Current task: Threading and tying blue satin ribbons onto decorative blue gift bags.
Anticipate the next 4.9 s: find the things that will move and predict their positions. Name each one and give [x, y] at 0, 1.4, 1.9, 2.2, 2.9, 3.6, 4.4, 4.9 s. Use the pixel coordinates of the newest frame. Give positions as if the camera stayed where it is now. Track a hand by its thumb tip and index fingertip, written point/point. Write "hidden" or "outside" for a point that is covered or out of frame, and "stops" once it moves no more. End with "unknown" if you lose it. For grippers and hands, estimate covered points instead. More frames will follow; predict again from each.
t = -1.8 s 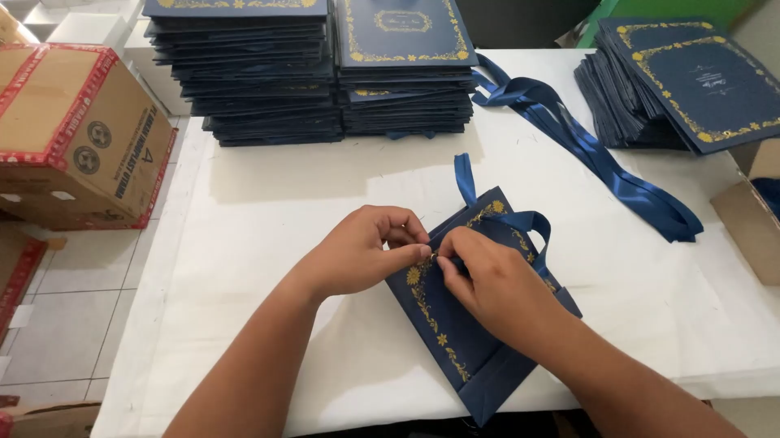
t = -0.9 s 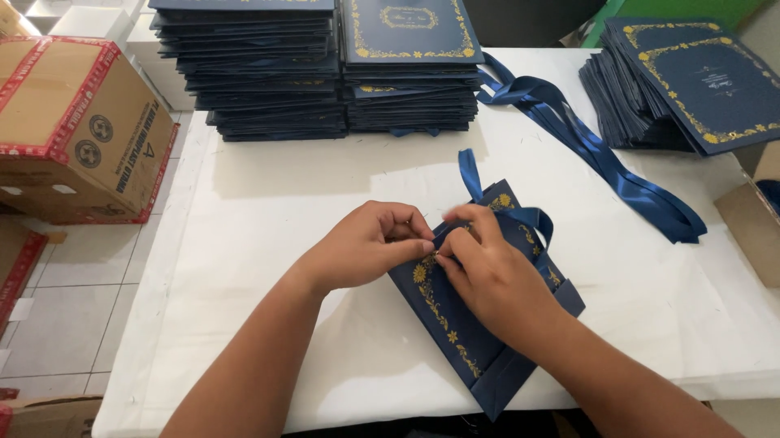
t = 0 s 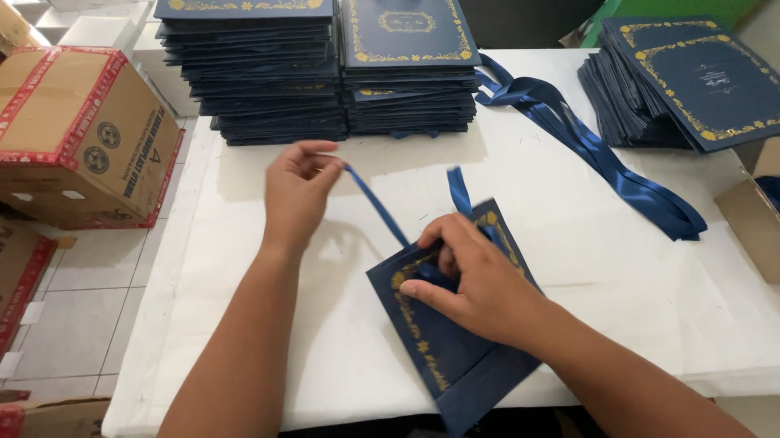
navy gift bag with gold floral border: [461, 313] [433, 320] [434, 321] [433, 320] [434, 326] [438, 323] stops
blue satin ribbon: [396, 231] [419, 262] [419, 258] [414, 241] [420, 259] [419, 256] [415, 249] [414, 248]
left hand: [342, 167]/[341, 144] [377, 190]/[363, 171] [402, 270]/[399, 264] [403, 239]/[391, 241] [394, 227]/[376, 237] [384, 208]/[374, 214] [395, 184]/[365, 188] [397, 140]/[395, 151]
right hand: [405, 285]/[423, 246] [464, 162]/[477, 158] [438, 263]/[440, 247] [442, 246]/[439, 234] [437, 224]/[453, 228] [437, 213]/[446, 217] [431, 180]/[458, 203] [418, 151]/[418, 152]

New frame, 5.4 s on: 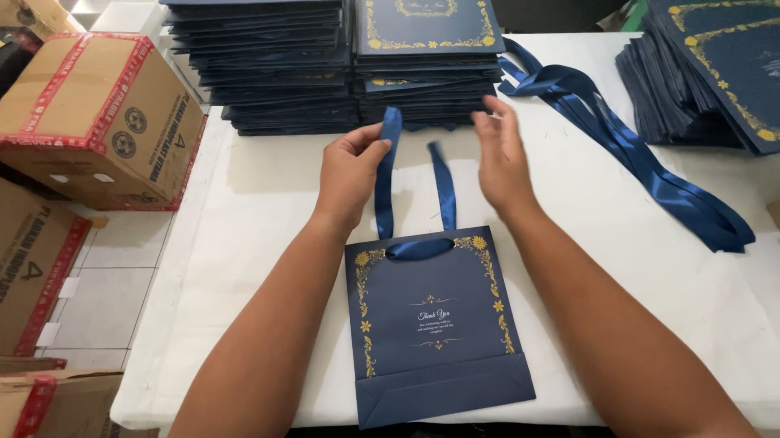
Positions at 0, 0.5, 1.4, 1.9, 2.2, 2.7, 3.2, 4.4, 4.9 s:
navy gift bag with gold floral border: [438, 324] [437, 322] [462, 319] [460, 319] [460, 318] [459, 318] [458, 319] [460, 321] [451, 309]
left hand: [391, 142]/[391, 124] [433, 206]/[432, 215] [399, 141]/[396, 134] [427, 150]/[419, 141] [414, 150]/[413, 139] [418, 155]/[415, 146] [419, 152]/[419, 143] [413, 160]/[402, 165] [387, 127]/[379, 140]
right hand: [484, 115]/[487, 100] [450, 194]/[456, 198] [442, 142]/[437, 144] [429, 150]/[431, 158] [422, 162]/[426, 168] [420, 155]/[424, 156] [414, 158]/[415, 152] [405, 194]/[412, 157] [412, 182]/[414, 175]

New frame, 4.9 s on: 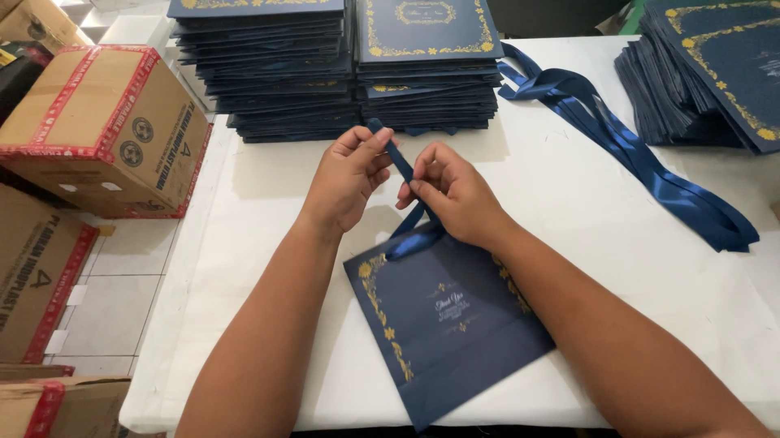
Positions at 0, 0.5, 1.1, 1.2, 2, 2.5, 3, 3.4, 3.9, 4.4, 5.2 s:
navy gift bag with gold floral border: [451, 310] [444, 256] [441, 262] [442, 263] [447, 274] stops
blue satin ribbon: [413, 237] [411, 173] [409, 179] [409, 179] [408, 199] [409, 200] [412, 200] [414, 199] [417, 200] [413, 206] [411, 213]
left hand: [385, 132]/[378, 144] [386, 135]/[381, 129] [391, 180]/[388, 112] [393, 177]/[386, 112] [406, 181]/[373, 105] [402, 180]/[391, 97] [406, 178]/[395, 99] [409, 178]/[397, 101] [423, 167]/[423, 156] [404, 166]/[411, 163] [396, 146]/[401, 151]
right hand: [411, 185]/[412, 178] [425, 163]/[424, 159] [414, 176]/[419, 186] [410, 180]/[416, 185] [410, 183]/[415, 190] [417, 179]/[412, 186] [415, 173]/[411, 185] [417, 167]/[421, 163] [427, 169]/[427, 165] [419, 173]/[421, 164] [413, 179]/[410, 188]

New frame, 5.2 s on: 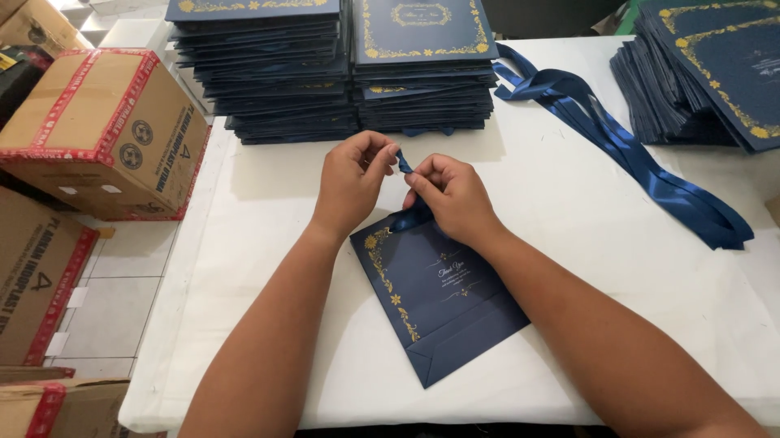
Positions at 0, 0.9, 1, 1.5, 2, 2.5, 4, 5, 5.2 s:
navy gift bag with gold floral border: [444, 277] [448, 279] [447, 279] [450, 279] [453, 284] [464, 275] [605, 399] [626, 27] outside
blue satin ribbon: [409, 213] [420, 208] [420, 208] [431, 176] [429, 201] [449, 137] outside outside outside
left hand: [394, 146]/[399, 151] [426, 188]/[431, 187] [424, 186]/[429, 186] [449, 191]/[442, 176] [432, 177]/[436, 184] [422, 155]/[412, 182] outside [423, 154]/[425, 135] [444, 171]/[453, 173]
right hand: [411, 179]/[408, 188] [424, 164]/[426, 158] [423, 162]/[428, 157] [432, 146]/[440, 153] [444, 174]/[445, 166] [469, 113]/[468, 104] outside/[592, 434] [654, 133]/[643, 108] outside

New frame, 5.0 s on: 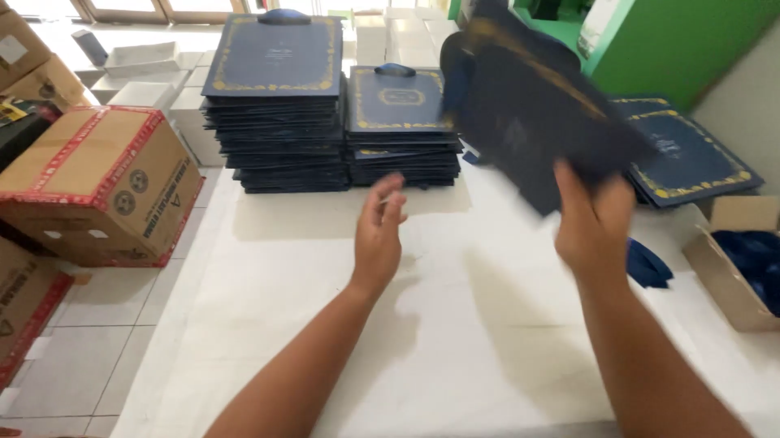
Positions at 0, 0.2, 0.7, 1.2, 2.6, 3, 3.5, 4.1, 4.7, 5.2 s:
navy gift bag with gold floral border: [536, 116] [442, 49] [395, 101] [399, 105] stops
blue satin ribbon: [450, 80] [444, 45] [415, 61] [393, 74] [393, 74] [393, 74] [393, 74] [393, 74] hidden hidden
navy gift bag with gold floral border: [678, 153] [678, 153] [678, 153] [678, 153] [458, 329] [449, 314] [450, 307] stops
blue satin ribbon: hidden hidden hidden hidden hidden [581, 214] [464, 223] [517, 244] [527, 239] [518, 245]
left hand: [396, 199]/[398, 185] [414, 214]/[422, 217] [421, 231]/[423, 233] [416, 240]/[420, 240] [465, 369]/[484, 291] [450, 344]/[463, 259] [423, 255]/[406, 251] [449, 283]/[433, 267] [427, 245]/[423, 245] [437, 249]/[435, 255]
right hand: [566, 188]/[556, 170] [462, 89]/[446, 65] [370, 97]/[379, 68] [375, 86]/[381, 66] [563, 230]/[579, 225] [586, 200]/[592, 204] [514, 215]/[512, 213] [429, 252]/[425, 223] [441, 252]/[445, 240] [436, 255]/[433, 240]

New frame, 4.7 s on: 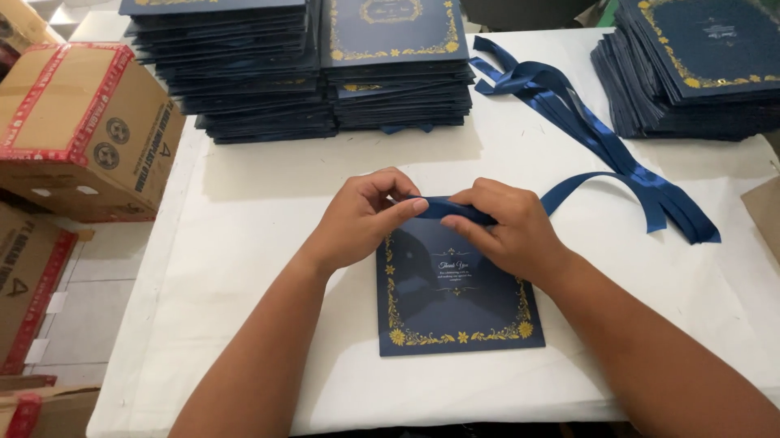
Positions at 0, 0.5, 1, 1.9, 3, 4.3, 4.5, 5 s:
navy gift bag with gold floral border: [456, 275] [456, 275] [456, 275] [456, 275] [456, 275] [436, 303] [431, 314] [434, 311]
blue satin ribbon: [555, 197] [543, 204] [550, 199] [553, 197] [552, 204] [554, 212] [551, 213] [555, 206]
left hand: [427, 207]/[423, 207] [440, 211]/[438, 217] [439, 205]/[440, 194] [438, 208]/[441, 199] [433, 213]/[438, 195] [426, 249]/[408, 219] [422, 229]/[423, 188] [438, 212]/[434, 207]
right hand: [444, 214]/[450, 198] [439, 219]/[435, 200] [447, 204]/[440, 209] [450, 206]/[447, 202] [445, 212]/[442, 210] [453, 214]/[451, 215] [436, 225]/[437, 224] [441, 208]/[438, 210]

